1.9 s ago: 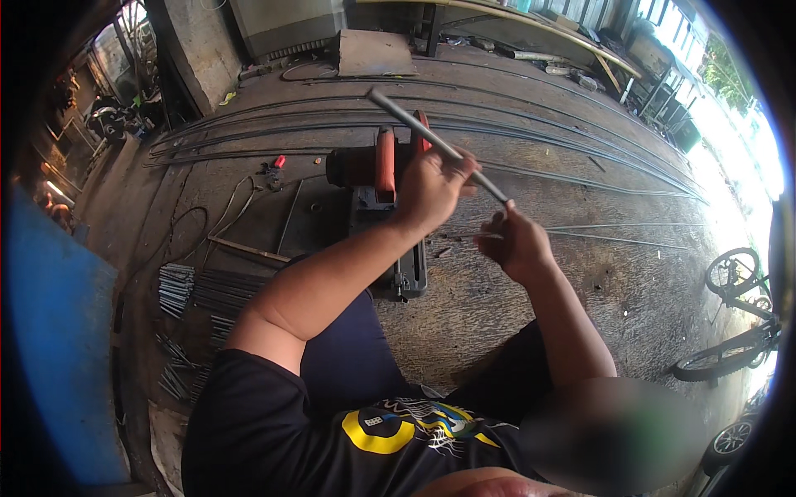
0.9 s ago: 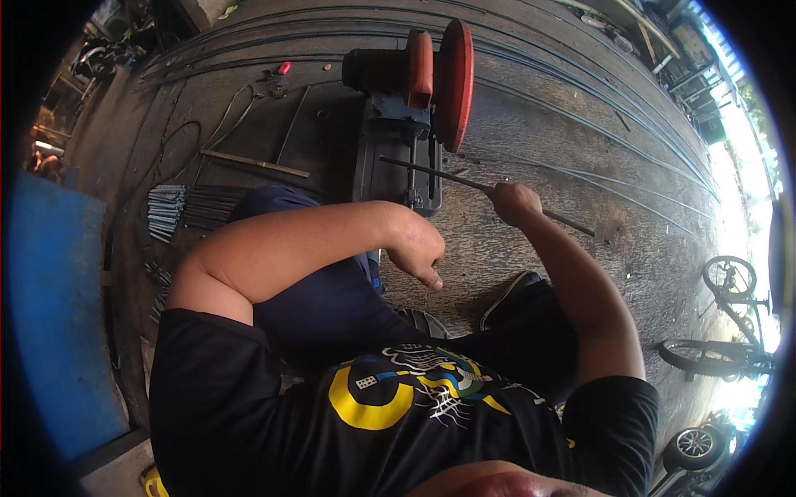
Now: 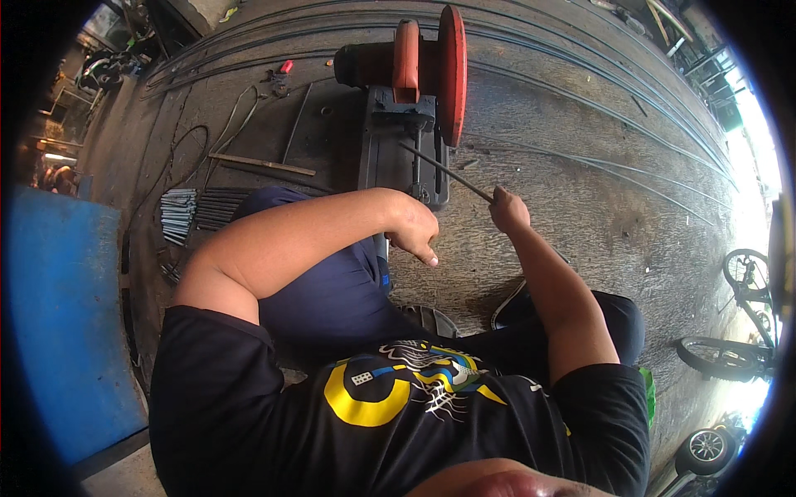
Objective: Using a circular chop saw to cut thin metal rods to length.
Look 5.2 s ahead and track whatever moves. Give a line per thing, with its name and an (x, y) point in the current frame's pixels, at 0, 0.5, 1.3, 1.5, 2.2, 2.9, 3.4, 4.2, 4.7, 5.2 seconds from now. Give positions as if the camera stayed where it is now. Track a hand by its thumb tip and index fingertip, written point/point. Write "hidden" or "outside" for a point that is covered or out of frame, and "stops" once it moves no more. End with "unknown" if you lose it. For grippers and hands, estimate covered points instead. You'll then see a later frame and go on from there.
short metal rod: (495, 201) (493, 203) (494, 208) (492, 205) (487, 199) (451, 189) (413, 144) (465, 143) (447, 135) (524, 132)
left hand: (430, 266)/(408, 246) (434, 262)/(422, 239) (437, 260)/(425, 237) (437, 260)/(426, 237) (435, 259)/(424, 234) (417, 255)/(402, 237) (412, 146)/(422, 122) (476, 192)/(459, 168) (460, 149)/(473, 155) (519, 95)/(511, 68)
right hand: (492, 202)/(498, 202) (491, 206)/(493, 201) (492, 208)/(497, 205) (486, 208)/(490, 205) (475, 197)/(480, 193) (450, 196)/(458, 193) (426, 163)/(418, 174) (458, 180)/(426, 171) (448, 186)/(432, 153) (535, 113)/(509, 115)

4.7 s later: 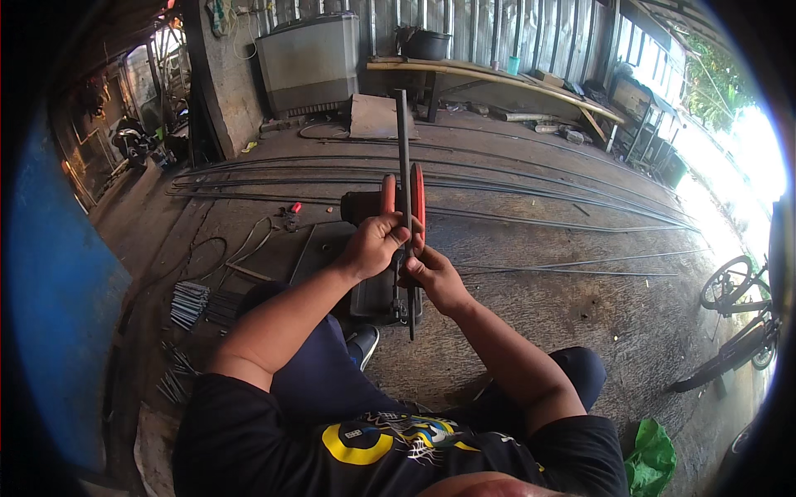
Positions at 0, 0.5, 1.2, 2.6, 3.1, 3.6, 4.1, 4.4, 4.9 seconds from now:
short metal rod: (408, 230) (451, 227) (489, 224) (481, 258) stops
left hand: (412, 229)/(420, 234) (445, 206)/(441, 194) (389, 188)/(382, 191) (387, 188)/(369, 174) (388, 188)/(377, 177) stops
right hand: (411, 259)/(402, 250) (454, 213)/(442, 220) (480, 218)/(481, 227) (446, 254)/(455, 266) stops

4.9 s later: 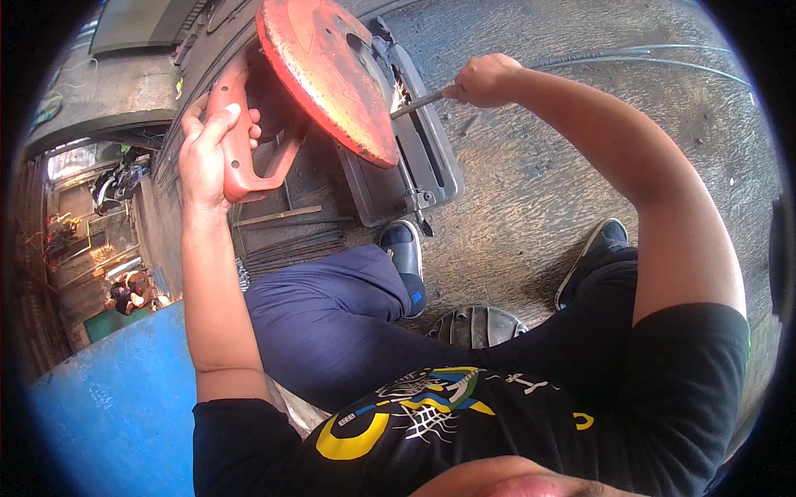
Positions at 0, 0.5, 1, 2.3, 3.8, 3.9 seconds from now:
short metal rod: (512, 73) (518, 77) (522, 84) (521, 90) (490, 89) (485, 92)
red circular chop saw: (308, 84) (321, 99) (330, 102) (331, 98) (290, 64) (290, 64)
left hand: (235, 107)/(220, 95) (260, 132)/(239, 118) (273, 143)/(246, 129) (267, 140)/(245, 124) (211, 62)/(216, 64) (212, 61)/(216, 63)
right hand: (447, 92)/(473, 92) (452, 100)/(476, 100) (453, 107)/(478, 105) (454, 107)/(479, 107) (495, 33)/(499, 109) (489, 40)/(487, 107)

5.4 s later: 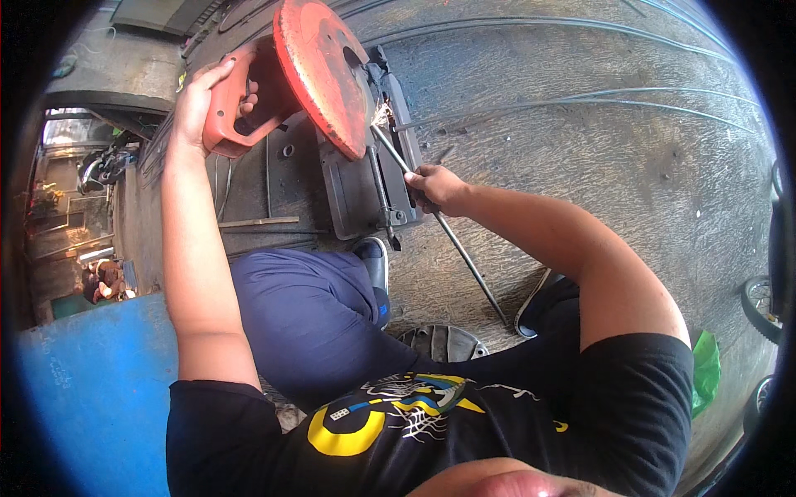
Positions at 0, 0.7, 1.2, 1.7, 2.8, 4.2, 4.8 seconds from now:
left hand: (232, 62)/(241, 61) (232, 61)/(241, 61) (235, 61)/(243, 64) (234, 61)/(241, 66) (232, 62)/(240, 63) (444, 221)/(449, 222) (443, 223)/(444, 228)

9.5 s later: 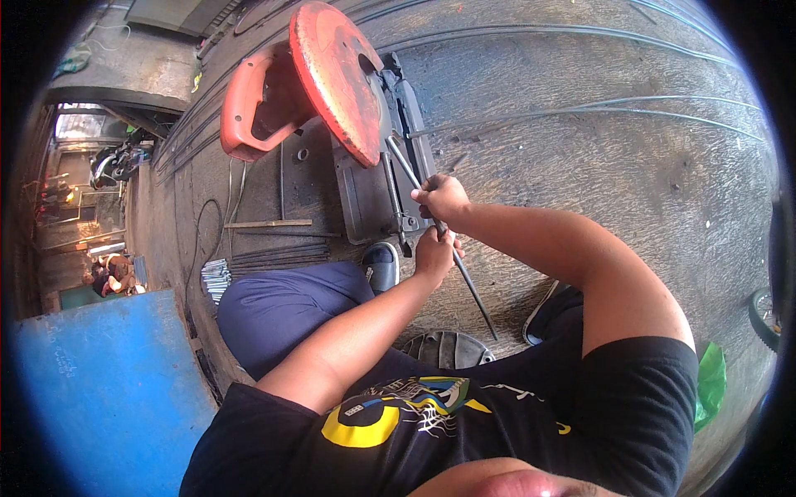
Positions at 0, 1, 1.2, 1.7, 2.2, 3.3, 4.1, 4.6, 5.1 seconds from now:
short metal rod: (442, 227) (440, 228) (439, 228) (440, 227) (441, 226) (442, 227) (442, 227) (482, 216) (412, 137)
left hand: (452, 231)/(453, 236) (452, 231)/(450, 235) (451, 231)/(449, 234) (450, 232)/(451, 236) (452, 231)/(451, 236) (452, 230)/(452, 235) (454, 231)/(453, 235) (492, 221)/(492, 224) (422, 148)/(443, 129)
right hand: (412, 193)/(421, 195) (416, 190)/(418, 193) (416, 190)/(418, 196) (418, 187)/(415, 197) (421, 185)/(415, 198) (422, 185)/(415, 199) (422, 185)/(416, 198) (467, 166)/(465, 170) (446, 158)/(441, 122)

